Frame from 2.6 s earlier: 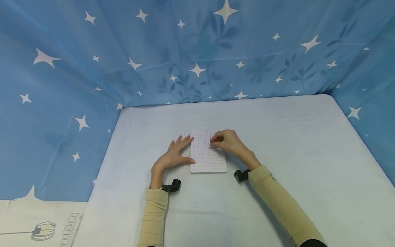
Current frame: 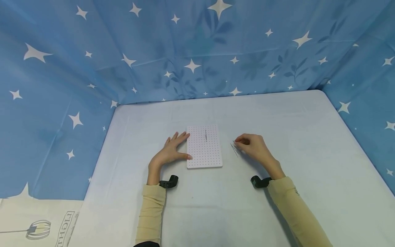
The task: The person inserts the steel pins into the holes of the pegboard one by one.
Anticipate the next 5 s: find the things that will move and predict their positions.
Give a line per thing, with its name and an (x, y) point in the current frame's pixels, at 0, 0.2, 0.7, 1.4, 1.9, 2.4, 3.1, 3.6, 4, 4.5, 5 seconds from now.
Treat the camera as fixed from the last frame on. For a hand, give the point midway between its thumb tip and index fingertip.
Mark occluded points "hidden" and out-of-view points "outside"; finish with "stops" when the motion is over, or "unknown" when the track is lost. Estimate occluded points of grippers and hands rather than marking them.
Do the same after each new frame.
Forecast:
thin steel pin: hidden hidden hidden (239, 143) (239, 143) (239, 144) (240, 142) (240, 139) (237, 138) (230, 135) (223, 139)
right hand: (239, 143) (240, 143) (243, 144) (245, 145) (245, 145) (245, 145) (245, 145) (243, 141) (240, 138) (232, 135) (226, 137)

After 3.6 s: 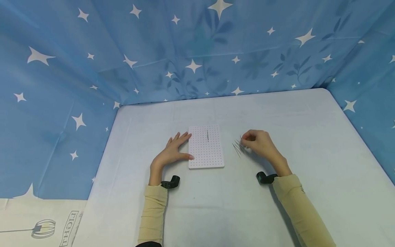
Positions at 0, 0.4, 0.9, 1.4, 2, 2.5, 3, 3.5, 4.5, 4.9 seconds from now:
thin steel pin: (241, 139) (238, 138) (231, 135) (224, 140) (217, 141) (212, 139) (209, 138) (209, 140) stops
right hand: (245, 142) (242, 139) (233, 136) (227, 138) (222, 138) (216, 137) (214, 137) (212, 140) (211, 142) (215, 141)

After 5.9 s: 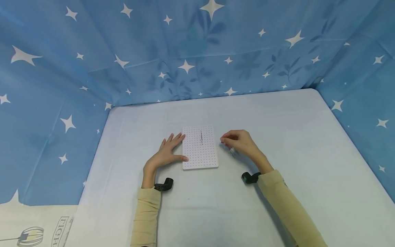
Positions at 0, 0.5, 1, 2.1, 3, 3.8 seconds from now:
right hand: (224, 140) (231, 141) (236, 142) (240, 144) (240, 147) (235, 141)

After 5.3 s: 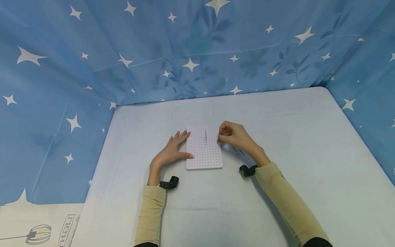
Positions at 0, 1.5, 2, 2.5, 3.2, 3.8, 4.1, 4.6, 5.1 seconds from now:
thin steel pin: (218, 139) (207, 141) stops
right hand: (222, 136) (210, 141) (209, 145) (210, 146) (211, 146) (218, 143) (223, 142) (229, 142) (234, 143)

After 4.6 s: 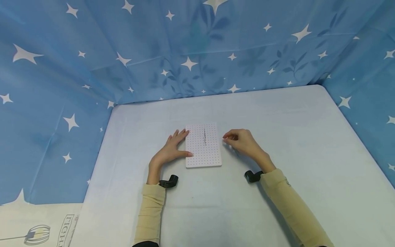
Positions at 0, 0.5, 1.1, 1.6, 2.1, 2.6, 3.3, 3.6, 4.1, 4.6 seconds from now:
thin steel pin: hidden hidden (235, 144) (235, 144) (235, 143) (236, 143) (235, 141) (233, 139) (229, 139) (225, 137)
right hand: (228, 141) (233, 141) (239, 142) (240, 144) (242, 144) (242, 144) (240, 141) (238, 139) (233, 138) (227, 135)

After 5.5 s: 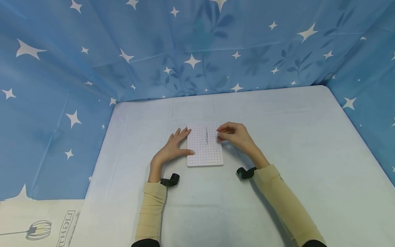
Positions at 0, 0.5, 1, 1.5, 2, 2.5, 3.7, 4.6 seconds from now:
thin steel pin: (218, 137) (214, 137) (211, 138) stops
right hand: (221, 133) (217, 133) (215, 135) (212, 140) (212, 141) (214, 142) (224, 139) (235, 138)

